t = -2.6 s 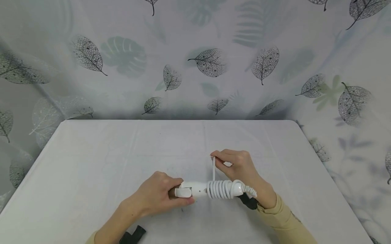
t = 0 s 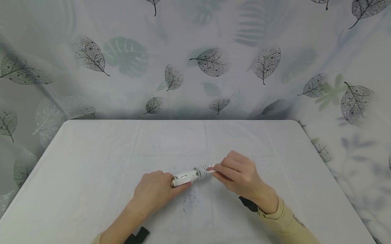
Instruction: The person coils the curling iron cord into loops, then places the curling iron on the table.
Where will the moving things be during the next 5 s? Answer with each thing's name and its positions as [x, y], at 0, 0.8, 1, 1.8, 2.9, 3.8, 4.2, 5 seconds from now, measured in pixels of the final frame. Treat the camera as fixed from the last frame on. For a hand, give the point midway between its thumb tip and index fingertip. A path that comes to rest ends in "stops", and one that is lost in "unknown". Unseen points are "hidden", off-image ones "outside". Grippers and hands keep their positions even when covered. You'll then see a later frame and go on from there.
white curling iron with cord: [194, 175] [188, 166] [187, 165] [183, 153] [183, 151] [192, 163] [200, 174] [212, 210]
left hand: [180, 190] [175, 183] [175, 181] [174, 172] [173, 170] [183, 179] [186, 189] [190, 215]
right hand: [215, 171] [208, 180] [208, 180] [212, 172] [212, 170] [219, 164] [214, 169] [210, 168]

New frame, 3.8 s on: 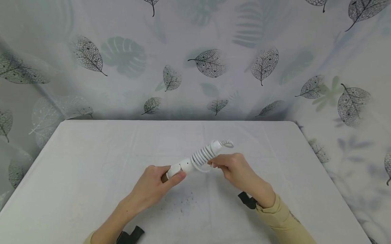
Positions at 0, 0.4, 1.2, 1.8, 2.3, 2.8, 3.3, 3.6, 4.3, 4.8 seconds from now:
white curling iron with cord: [190, 163] [197, 175] [210, 211] [208, 205] [200, 191] [191, 175] [186, 165] [184, 160] [181, 155] [186, 160]
left hand: [181, 180] [184, 190] [187, 216] [188, 213] [185, 201] [179, 190] [176, 181] [174, 178] [172, 173] [177, 176]
right hand: [217, 165] [212, 170] [208, 168] [213, 161] [217, 166] [215, 168] [209, 173] stops

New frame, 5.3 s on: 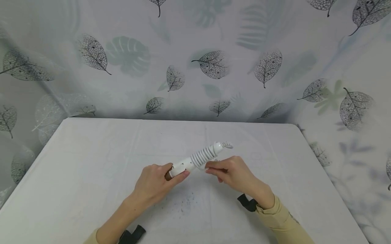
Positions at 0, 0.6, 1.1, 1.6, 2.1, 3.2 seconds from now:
white curling iron with cord: [191, 163] [197, 174] [203, 191] [207, 199] [207, 199] [201, 202]
left hand: [180, 179] [181, 187] [187, 201] [192, 205] [194, 203] [192, 206]
right hand: [208, 172] [213, 171] [209, 180] [210, 186] [212, 184] [208, 180]

